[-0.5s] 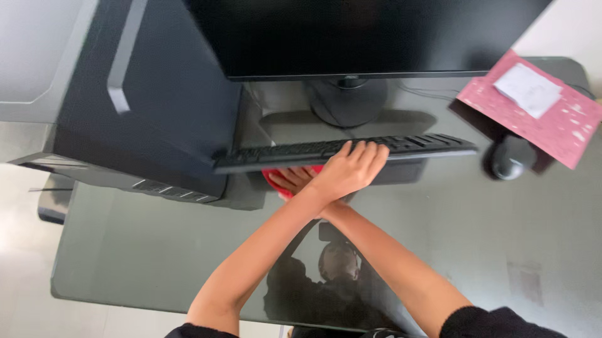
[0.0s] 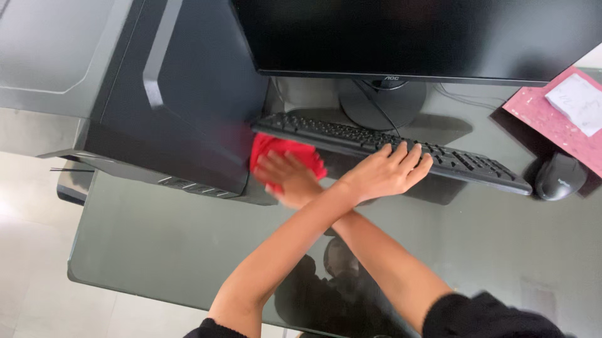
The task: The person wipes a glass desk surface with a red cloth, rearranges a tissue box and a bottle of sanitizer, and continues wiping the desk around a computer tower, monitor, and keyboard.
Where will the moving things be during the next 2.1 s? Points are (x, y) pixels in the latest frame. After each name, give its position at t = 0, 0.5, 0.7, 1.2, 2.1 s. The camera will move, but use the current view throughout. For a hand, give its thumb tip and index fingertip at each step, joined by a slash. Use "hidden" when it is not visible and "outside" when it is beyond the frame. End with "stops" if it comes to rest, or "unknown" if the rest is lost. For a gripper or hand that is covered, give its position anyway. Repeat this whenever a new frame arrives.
red cloth: (287, 161) (441, 228) (504, 222) (410, 124) (412, 91)
black keyboard: (390, 153) (379, 153) (377, 155) (369, 170) (363, 160)
left hand: (409, 166)/(425, 154) (397, 182)/(409, 169) (395, 182)/(408, 171) (392, 205)/(399, 196) (383, 197)/(392, 186)
right hand: (269, 187)/(259, 166) (454, 218)/(442, 221) (549, 194)/(516, 190) (395, 143)/(393, 123) (387, 103)/(391, 78)

